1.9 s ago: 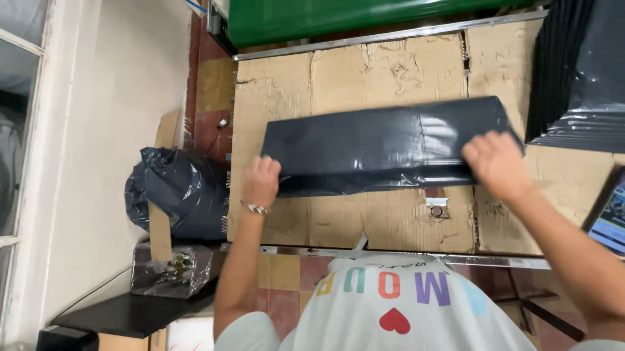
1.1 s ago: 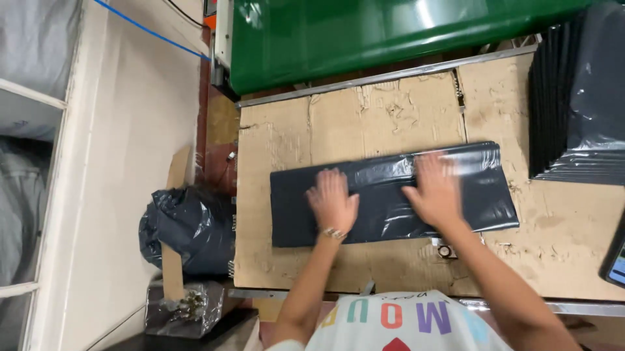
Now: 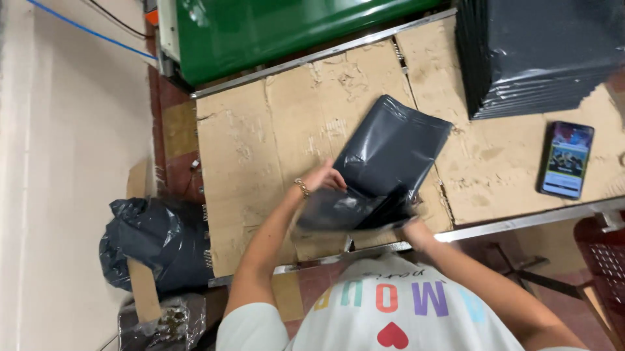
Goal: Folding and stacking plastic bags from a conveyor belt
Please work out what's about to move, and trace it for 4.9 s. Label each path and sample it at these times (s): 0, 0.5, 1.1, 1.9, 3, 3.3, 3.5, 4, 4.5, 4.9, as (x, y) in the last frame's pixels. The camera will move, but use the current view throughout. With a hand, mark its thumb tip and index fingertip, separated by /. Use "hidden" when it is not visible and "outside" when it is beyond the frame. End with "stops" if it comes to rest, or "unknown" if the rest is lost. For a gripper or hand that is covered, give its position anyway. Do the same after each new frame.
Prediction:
black plastic bag: (383, 171) (394, 164) (499, 75) outside (525, 12) stops
left hand: (331, 158)/(340, 177) (357, 148)/(342, 142) (437, 83)/(421, 62) (482, 10)/(455, 21) (290, 182)/(281, 177) (291, 187)/(286, 185) (291, 188)/(287, 187) (290, 188)/(288, 188) (314, 118)/(310, 113) (302, 64)/(303, 68)
right hand: (389, 211)/(389, 215) (412, 199)/(412, 202) (498, 127)/(488, 124) (576, 27)/(581, 40) (385, 144)/(395, 121) stops

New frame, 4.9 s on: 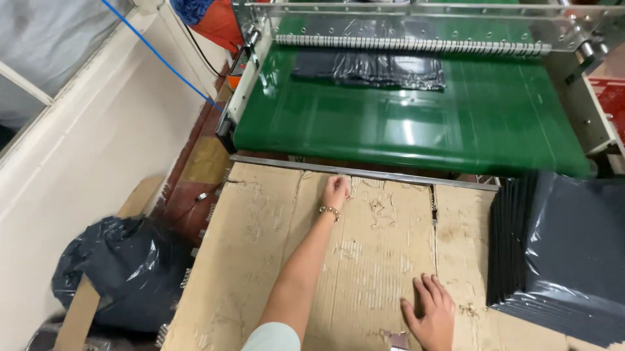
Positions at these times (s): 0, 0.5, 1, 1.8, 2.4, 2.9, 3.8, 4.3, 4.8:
black plastic bag: (369, 66) (360, 109) (348, 152) (341, 209) (351, 223) (349, 267) (346, 258) (358, 264) (351, 294)
left hand: (347, 177)/(345, 180) (307, 167)/(323, 173) (295, 229)/(293, 227) (243, 167)/(240, 141) (222, 303)/(211, 322) (266, 340)/(258, 322) (337, 246)/(335, 224) (307, 226)/(305, 203) (232, 225)/(234, 212)
right hand: (403, 302)/(415, 280) (405, 300)/(415, 279) (431, 278)/(455, 258) (466, 262)/(458, 265) (454, 321)/(456, 314) outside/(426, 348) (411, 186)/(437, 179) (427, 192)/(432, 185) (460, 238)/(446, 232)

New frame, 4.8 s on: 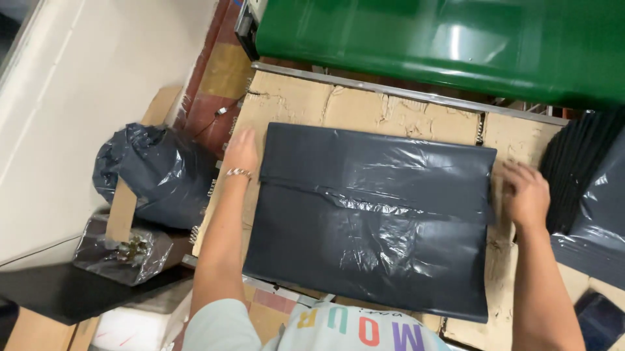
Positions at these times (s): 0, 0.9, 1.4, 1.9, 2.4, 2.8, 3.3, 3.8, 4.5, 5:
black plastic bag: (373, 219) (376, 210) (370, 217) (374, 212) (379, 209) (377, 241) (408, 221) (423, 236) outside outside
left hand: (257, 142)/(260, 129) (275, 163)/(275, 161) (340, 242)/(339, 215) (371, 210)/(374, 181) (307, 244)/(308, 225) (351, 218)/(354, 232) (367, 200)/(356, 195) (427, 228)/(426, 217) (616, 140)/(589, 134) outside
right hand: (505, 177)/(491, 168) (497, 206)/(503, 205) (375, 253)/(382, 226) (370, 202)/(382, 176) (360, 245)/(372, 213) (360, 283)/(356, 274) (417, 272)/(413, 270) (428, 277)/(431, 268) outside outside

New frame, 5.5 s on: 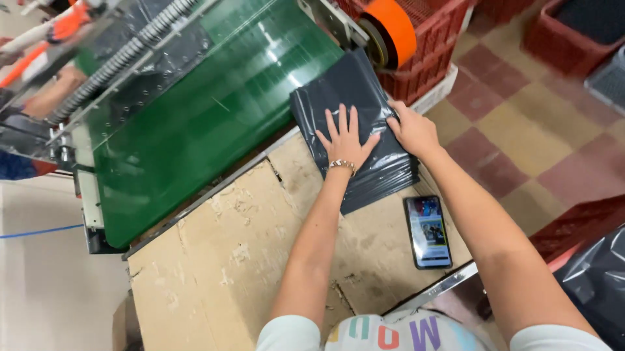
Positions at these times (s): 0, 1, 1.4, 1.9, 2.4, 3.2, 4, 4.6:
black plastic bag: (347, 112) (342, 131) stops
left hand: (379, 138)/(354, 109) (232, 330)/(222, 322) (229, 337)/(225, 330) (225, 339)/(225, 335) (224, 339)/(224, 336) (232, 334)/(228, 332) stops
right hand: (389, 117)/(389, 104) (295, 272)/(294, 246) stops

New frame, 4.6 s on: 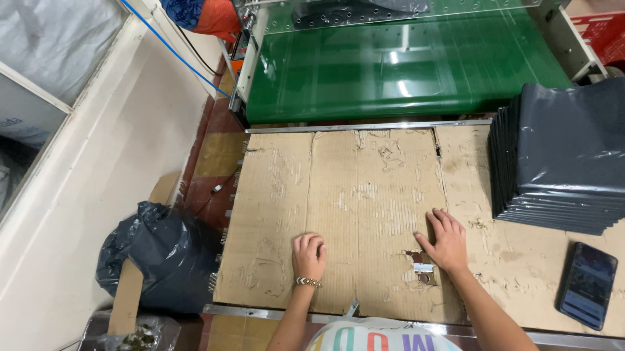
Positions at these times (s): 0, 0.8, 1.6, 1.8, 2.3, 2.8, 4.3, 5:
black plastic bag: (361, 12) (361, 12) (361, 12) (361, 12) (361, 12) (361, 12) (361, 184) (369, 194)
left hand: (324, 247)/(323, 244) (326, 241)/(325, 241) (333, 226)/(332, 224) (342, 213)/(341, 212) (354, 165)/(355, 166) (348, 122)/(361, 129) (261, 215)/(270, 215) (283, 225)/(274, 227)
right hand: (415, 234)/(427, 214) (414, 236)/(427, 213) (414, 236)/(426, 212) (415, 237)/(423, 215) (420, 236)/(428, 214) (420, 239)/(429, 213) (446, 216)/(463, 204) (473, 221)/(476, 219)

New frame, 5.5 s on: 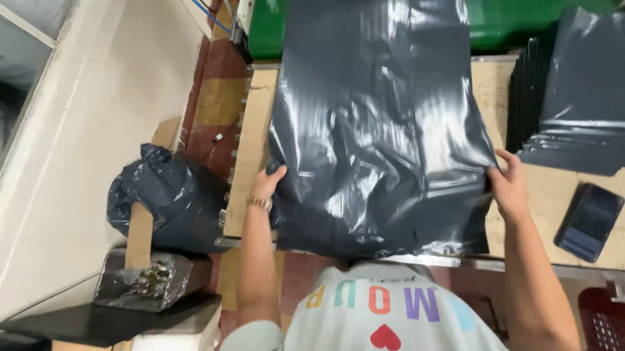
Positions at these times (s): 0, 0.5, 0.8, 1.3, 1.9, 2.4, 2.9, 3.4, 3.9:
black plastic bag: (379, 132) (380, 134) (388, 76) (381, 88) (387, 111) (387, 137) (390, 128) (390, 118) (394, 110)
left hand: (284, 167)/(281, 167) (229, 128)/(229, 120) (277, 131)/(269, 150) (283, 151)/(280, 164) (278, 178)/(280, 190) (284, 209)/(280, 207) (354, 155)/(345, 130) (370, 130)/(364, 108) (376, 117)/(376, 95)

